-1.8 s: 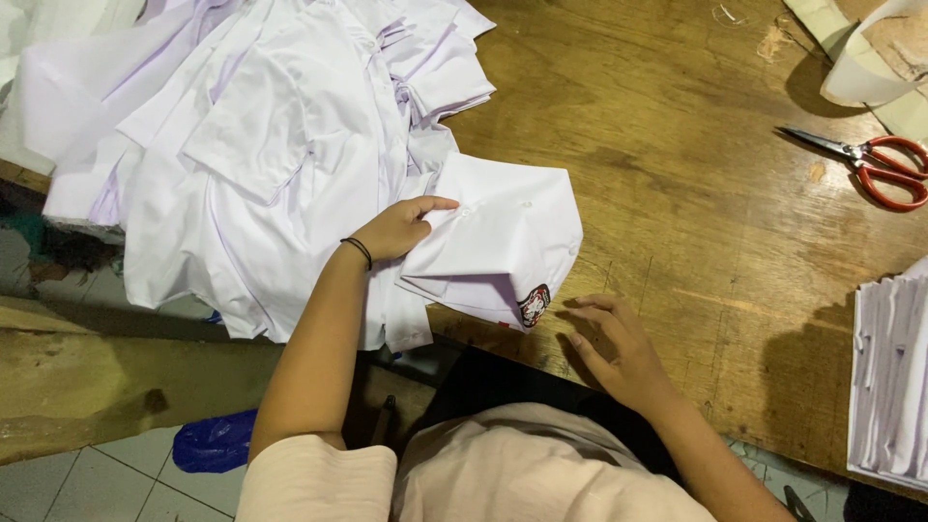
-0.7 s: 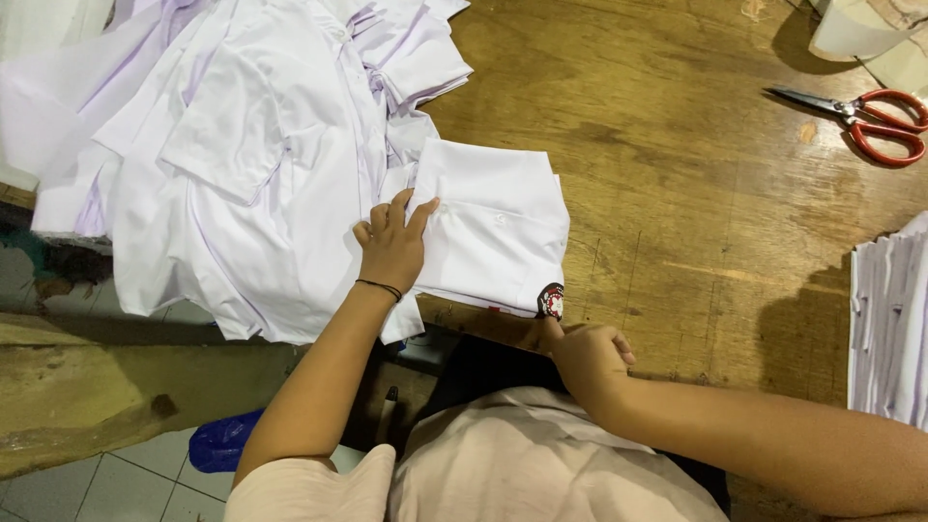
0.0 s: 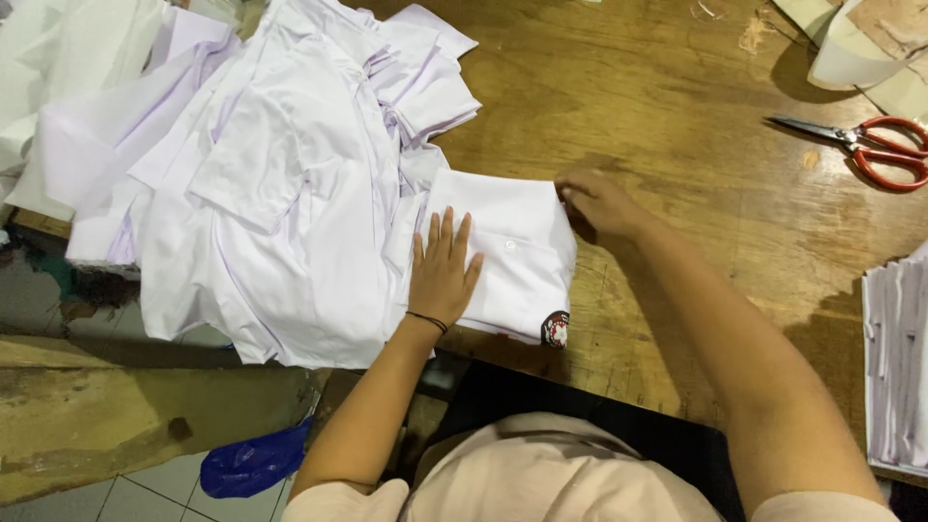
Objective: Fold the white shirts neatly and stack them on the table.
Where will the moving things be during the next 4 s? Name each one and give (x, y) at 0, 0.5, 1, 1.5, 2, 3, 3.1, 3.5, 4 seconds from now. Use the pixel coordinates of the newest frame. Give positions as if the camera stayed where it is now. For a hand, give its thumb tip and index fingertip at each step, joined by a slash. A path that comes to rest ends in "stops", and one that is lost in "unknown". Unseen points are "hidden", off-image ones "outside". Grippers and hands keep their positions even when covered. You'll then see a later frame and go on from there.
left hand: (480, 254)/(468, 217) (487, 257)/(468, 216) (487, 258)/(469, 216) (487, 258)/(469, 216) (487, 257)/(468, 215) (500, 212)/(476, 180) (500, 210)/(470, 179) (495, 214)/(467, 182) (422, 320)/(425, 311)
right hand: (566, 189)/(549, 178) (560, 184)/(566, 198) (568, 210)/(581, 188) (527, 348)/(509, 303) (539, 330)/(524, 291) (534, 304)/(540, 259) (514, 307)/(524, 254) (515, 318)/(517, 270) (495, 333)/(493, 290)

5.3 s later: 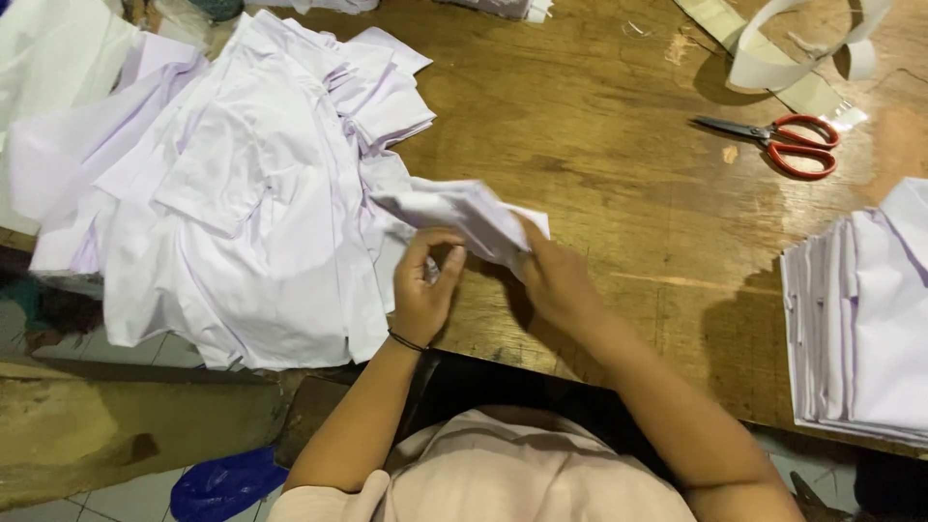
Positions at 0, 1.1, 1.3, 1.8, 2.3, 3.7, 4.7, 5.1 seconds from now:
white shirt with red flag patch and badge: (467, 220) (601, 278) stops
left hand: (465, 246)/(466, 241) (534, 222)/(520, 196) (539, 209)/(530, 196) (536, 205)/(532, 201) (529, 203)/(529, 197) (585, 284)/(566, 242) (561, 331)/(554, 288) (560, 329)/(555, 291)
right hand: (518, 257)/(501, 210) (661, 310)/(685, 280) (669, 335)/(687, 317) (686, 356)/(685, 352) (684, 355)/(683, 348) (629, 313)/(645, 283) (615, 268)/(641, 232) (616, 266)/(641, 239)

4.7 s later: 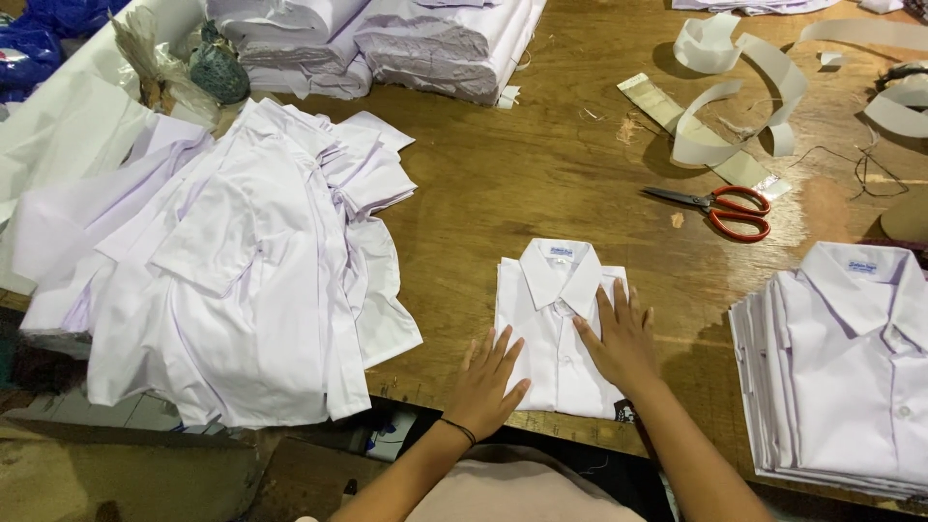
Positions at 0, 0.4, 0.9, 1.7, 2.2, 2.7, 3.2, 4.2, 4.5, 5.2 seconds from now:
left hand: (528, 380)/(521, 340) (527, 378)/(523, 342) (517, 335)/(504, 305) (566, 307)/(557, 270) (568, 308)/(555, 275) (546, 275)/(523, 248) (620, 404)/(605, 342) (615, 451)/(627, 437) (614, 472)/(623, 418) (509, 273)/(503, 261)
right hand: (576, 320)/(599, 287) (576, 318)/(599, 293) (597, 363)/(617, 334) (572, 309)/(594, 281) (577, 290)/(597, 263) (577, 293)/(597, 263) (578, 291)/(598, 260) (577, 293)/(600, 258) (547, 308)/(563, 268) (609, 302)/(621, 277)

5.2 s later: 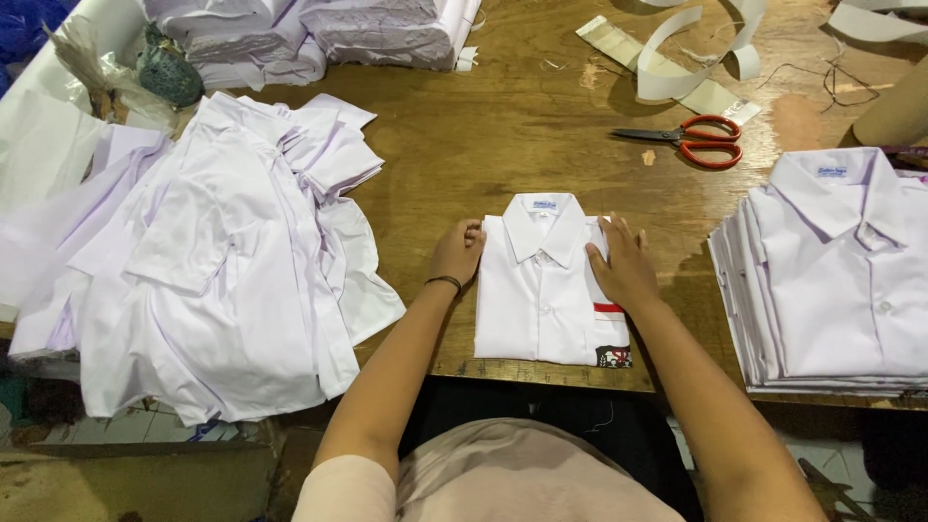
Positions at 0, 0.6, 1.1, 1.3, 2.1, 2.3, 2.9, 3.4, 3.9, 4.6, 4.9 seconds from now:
white shirt with red flag patch and badge: (550, 283) (549, 284) (549, 283) (547, 284) (549, 285) (550, 287) (546, 285) (547, 289) (546, 287) (600, 284) (743, 290)
left hand: (486, 235)/(480, 224) (489, 226)/(484, 219) (532, 264)/(525, 233) (551, 279)/(540, 246) (485, 325)/(474, 294) (476, 328)/(470, 298) (520, 341)/(513, 305) (459, 303)/(445, 274) (482, 280)/(462, 268) (523, 288)/(514, 250) (649, 296)/(626, 226)
right hand: (588, 247)/(598, 222) (588, 246)/(596, 224) (569, 266)/(591, 235) (552, 282)/(568, 250) (615, 348)/(622, 311) (639, 343)/(643, 311) (580, 348)/(584, 310) (639, 319)/(627, 304) (604, 279)/(599, 279) (678, 276)/(674, 256) (850, 283)/(855, 263)

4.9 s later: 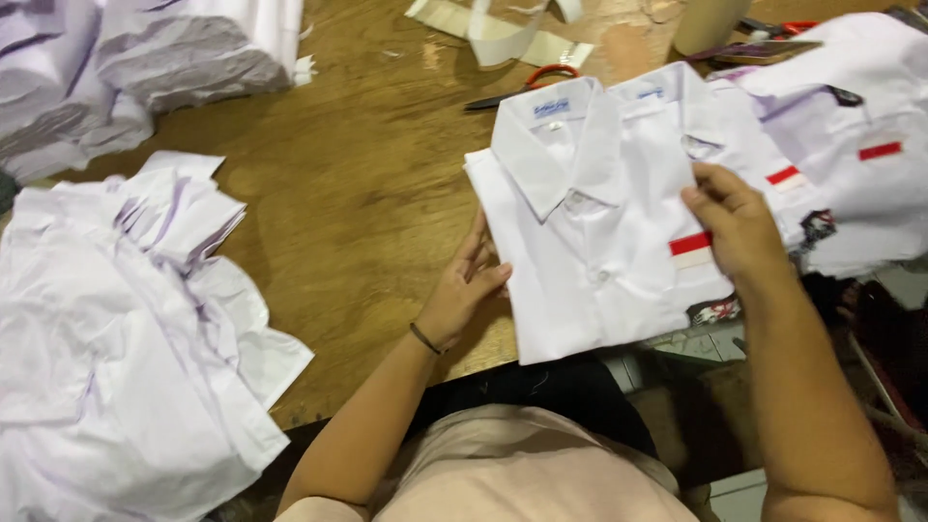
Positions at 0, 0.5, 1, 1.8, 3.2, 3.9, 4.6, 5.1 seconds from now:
white shirt with red flag patch and badge: (597, 229) (734, 176) (700, 177) (721, 166) (714, 180) (712, 171) (675, 179) hidden
left hand: (511, 267)/(480, 202) (639, 209)/(601, 148) (609, 182)/(587, 163) (677, 146)/(659, 92) (712, 130)/(708, 101) (657, 170)/(670, 124) (375, 342)/(382, 326) (293, 371)/(306, 346)
right hand: (684, 192)/(684, 172) (814, 123)/(804, 105) (771, 114)/(755, 108) (731, 117)/(742, 82) (672, 231)/(712, 165) (671, 213)/(704, 162) (442, 324)/(434, 297) (439, 324)/(435, 295)

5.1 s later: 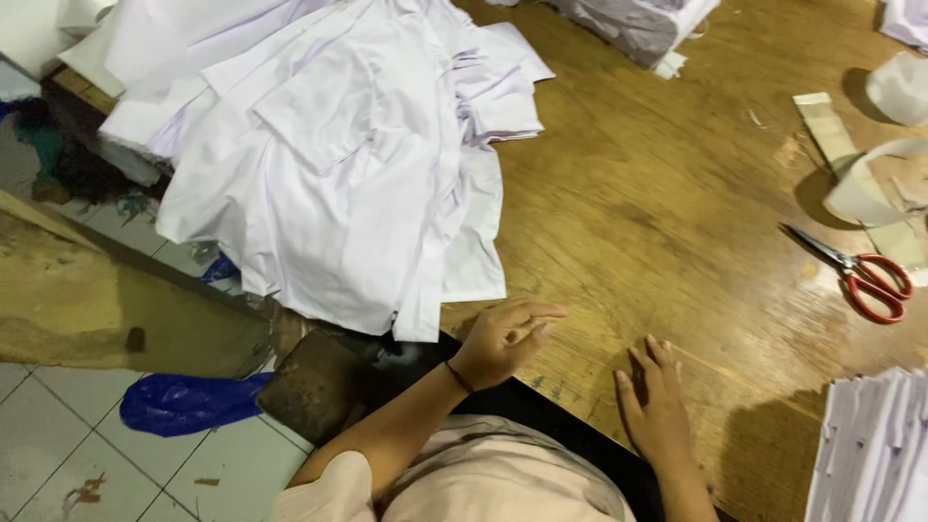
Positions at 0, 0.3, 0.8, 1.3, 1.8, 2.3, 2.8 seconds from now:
white short-sleeved shirt: (334, 167) (334, 167) (334, 167) (334, 167) (354, 164) (446, 172) (622, 312)
left hand: (548, 327)/(565, 315) (482, 321)/(509, 288) (427, 271)/(443, 234) (400, 141)/(394, 104) (355, 125)/(348, 125) (419, 130)/(432, 130) (601, 288)/(605, 280)
right hand: (620, 377)/(632, 349) (624, 374)/(633, 349) (631, 363)/(638, 342) (507, 271)/(504, 259) (457, 219)/(455, 211) (532, 180)/(497, 173) (839, 322)/(869, 277)

